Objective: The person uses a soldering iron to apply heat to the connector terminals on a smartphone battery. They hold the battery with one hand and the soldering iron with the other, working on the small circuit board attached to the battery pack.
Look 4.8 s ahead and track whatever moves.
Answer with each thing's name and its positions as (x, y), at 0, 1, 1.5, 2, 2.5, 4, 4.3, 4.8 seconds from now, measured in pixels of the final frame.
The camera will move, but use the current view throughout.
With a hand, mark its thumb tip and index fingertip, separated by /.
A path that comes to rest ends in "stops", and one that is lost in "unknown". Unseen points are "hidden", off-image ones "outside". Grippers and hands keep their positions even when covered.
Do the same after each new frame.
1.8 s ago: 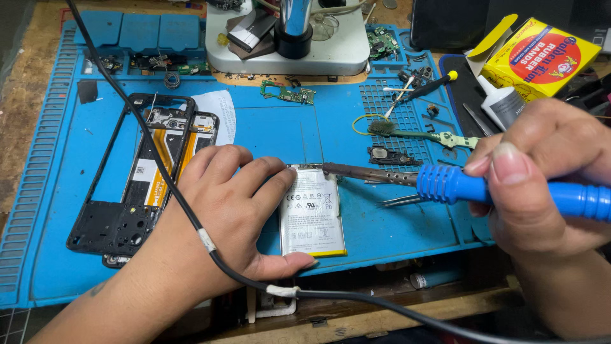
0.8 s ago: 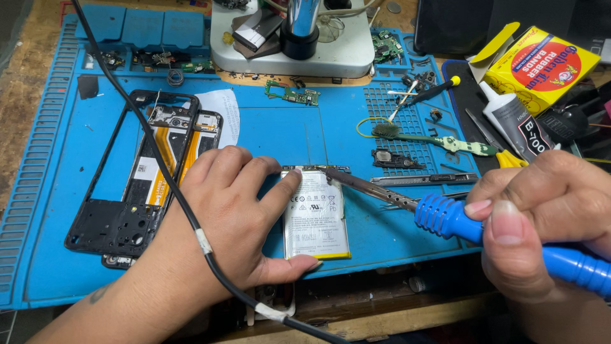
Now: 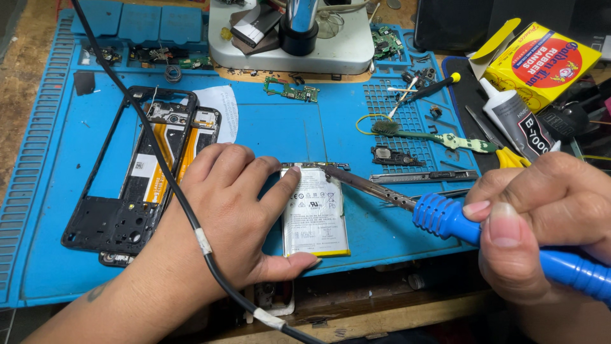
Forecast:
blue-handled soldering iron: (435, 213) (501, 159) outside (486, 137) (473, 172) (497, 191) (495, 205) (468, 206)
silver smartphone battery: (315, 210) (313, 214) (313, 218) (313, 218) (313, 218) (287, 182) (282, 178) (279, 180)
left hand: (312, 261)/(288, 174) (310, 269)/(302, 196) (291, 99)/(288, 91) (320, 283)/(283, 258) (343, 256)/(272, 176) (280, 234)/(250, 150) (271, 228)/(251, 131) (279, 224)/(266, 144)
right hand: (497, 217)/(515, 233) (565, 141)/(565, 162) (583, 205)/(604, 211) (529, 147)/(568, 151) (489, 198)/(521, 197) (552, 180)/(540, 201) (544, 215)/(538, 221) (536, 214)/(530, 214)

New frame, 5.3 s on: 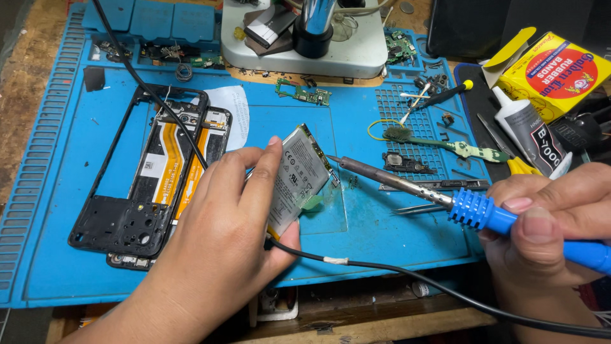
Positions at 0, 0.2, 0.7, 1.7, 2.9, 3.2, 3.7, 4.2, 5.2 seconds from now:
blue-handled soldering iron: (471, 208) (469, 207) (463, 208) (495, 205) (467, 202) (463, 213) (454, 236) (447, 250) (424, 271)
silver smartphone battery: (289, 180) (287, 180) (288, 181) (287, 193) (282, 189) (280, 188) (281, 190) stops
left hand: (292, 227)/(275, 145) (291, 226)/(275, 148) (290, 228)/(278, 148) (294, 253)/(267, 156) (289, 240)/(266, 158) (290, 237)/(267, 155) (286, 238)/(266, 157) stops
right hand: (537, 220)/(530, 218) (531, 219)/(523, 217) (522, 216)/(509, 221) (536, 202)/(525, 206) (528, 199)/(523, 211) (520, 217)/(526, 221) (495, 255)/(503, 264) (480, 278)/(501, 280) (434, 318)/(454, 286)

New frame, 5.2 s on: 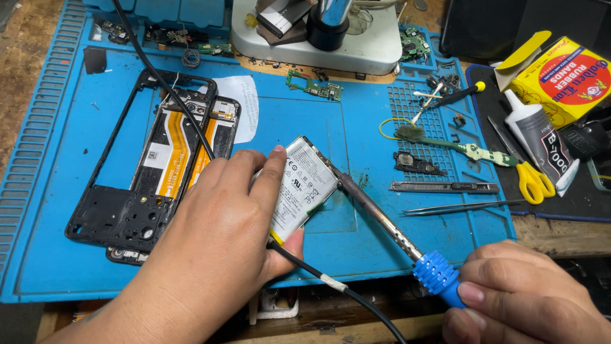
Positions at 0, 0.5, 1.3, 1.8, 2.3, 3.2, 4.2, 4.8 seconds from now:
blue-handled soldering iron: (435, 272) (430, 278) (464, 282) (541, 187) (500, 212) (486, 214) (465, 258) (449, 276)
silver smartphone battery: (293, 188) (292, 188) (295, 191) (297, 195) (299, 199) stops
left hand: (294, 235)/(274, 153) (295, 234)/(276, 151) (297, 240)/(277, 154) (299, 243)/(275, 151) (312, 259)/(275, 163) (314, 258)/(274, 164) (311, 249)/(274, 162) (309, 248)/(274, 164)
right hand: (443, 320)/(469, 289) (440, 318)/(453, 288) (490, 314)/(494, 310) (586, 241)/(562, 232) (553, 208)/(545, 228) (532, 199)/(525, 216) (501, 269)/(510, 270) (493, 301)/(490, 282)

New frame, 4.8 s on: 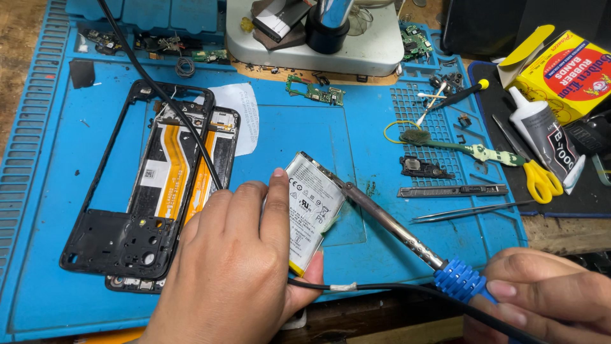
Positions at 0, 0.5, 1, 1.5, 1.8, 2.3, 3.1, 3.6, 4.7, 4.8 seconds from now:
blue-handled soldering iron: (459, 281) (455, 284) (447, 290) (446, 292) (446, 291) (442, 293) (515, 260) (493, 241) (491, 232) (494, 231)
right hand: (505, 304)/(503, 287) (491, 308)/(487, 296) (477, 321)/(489, 301) (472, 316)/(487, 302) (472, 319)/(475, 302) (475, 321)/(470, 312) (532, 275)/(538, 272) (536, 250)/(536, 236) (528, 225)/(534, 244) (534, 223)/(542, 234)

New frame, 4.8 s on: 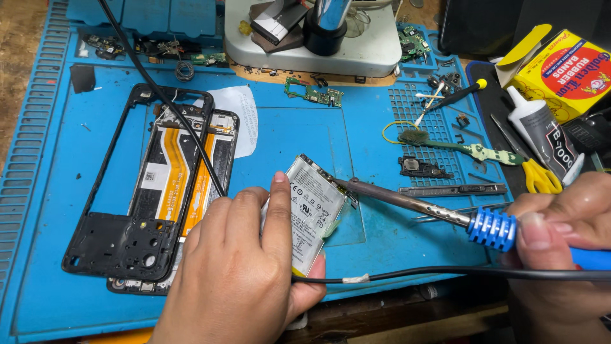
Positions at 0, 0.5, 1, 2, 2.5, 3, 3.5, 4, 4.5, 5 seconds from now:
blue-handled soldering iron: (492, 229) (497, 229) (494, 228) (478, 255) (475, 262) (470, 267) (467, 271) (466, 274) (463, 278) (458, 282)
left hand: (319, 270)/(275, 179) (318, 272)/(275, 178) (317, 270)/(275, 178) (318, 283)/(274, 178) (320, 280)/(275, 180) (320, 278)/(274, 181) (319, 279)/(273, 181) (317, 283)/(272, 181) (314, 286)/(272, 180) (317, 272)/(272, 179)
right hand: (531, 221)/(539, 231) (543, 221)/(550, 222) (536, 215)/(546, 222) (527, 253)/(546, 255) (522, 263)/(542, 262) (513, 273)/(537, 270) (503, 280)/(530, 276) (497, 288)/(525, 283) (490, 295)/(518, 286) (489, 293)/(514, 287)

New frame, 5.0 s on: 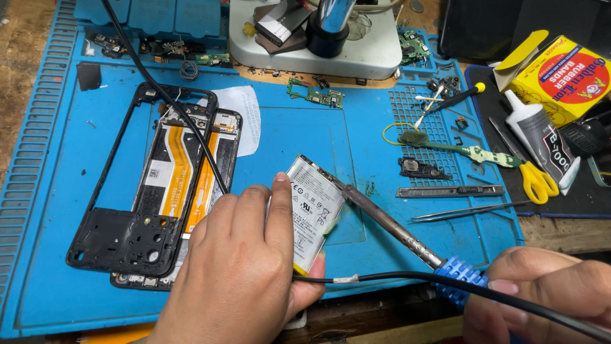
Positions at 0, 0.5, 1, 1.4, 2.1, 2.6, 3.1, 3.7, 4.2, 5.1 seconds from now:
blue-handled soldering iron: (458, 280) (452, 290) (441, 300) (433, 306) (477, 239) (572, 167) (525, 201) (521, 210) (518, 230) (494, 228)
silver smartphone battery: (302, 212) (301, 213) (301, 213) (301, 214) (305, 212) (310, 219) (322, 220) (336, 244) (340, 256) (331, 251)
left hand: (319, 270)/(276, 177) (317, 267)/(276, 178) (316, 268)/(276, 180) (316, 268)/(275, 180) (317, 271)/(290, 188) (338, 300)/(304, 199) (342, 303)/(321, 207) (311, 274)/(332, 240) (337, 272)/(343, 262) (321, 288)/(322, 272)
right hand: (489, 291)/(514, 285) (485, 301)/(498, 303) (467, 319)/(489, 312) (462, 320)/(480, 314) (482, 271)/(502, 272) (598, 201)/(594, 196) (554, 221)/(578, 223) (574, 222)/(573, 222) (589, 222)/(572, 214) (543, 214)/(538, 225)

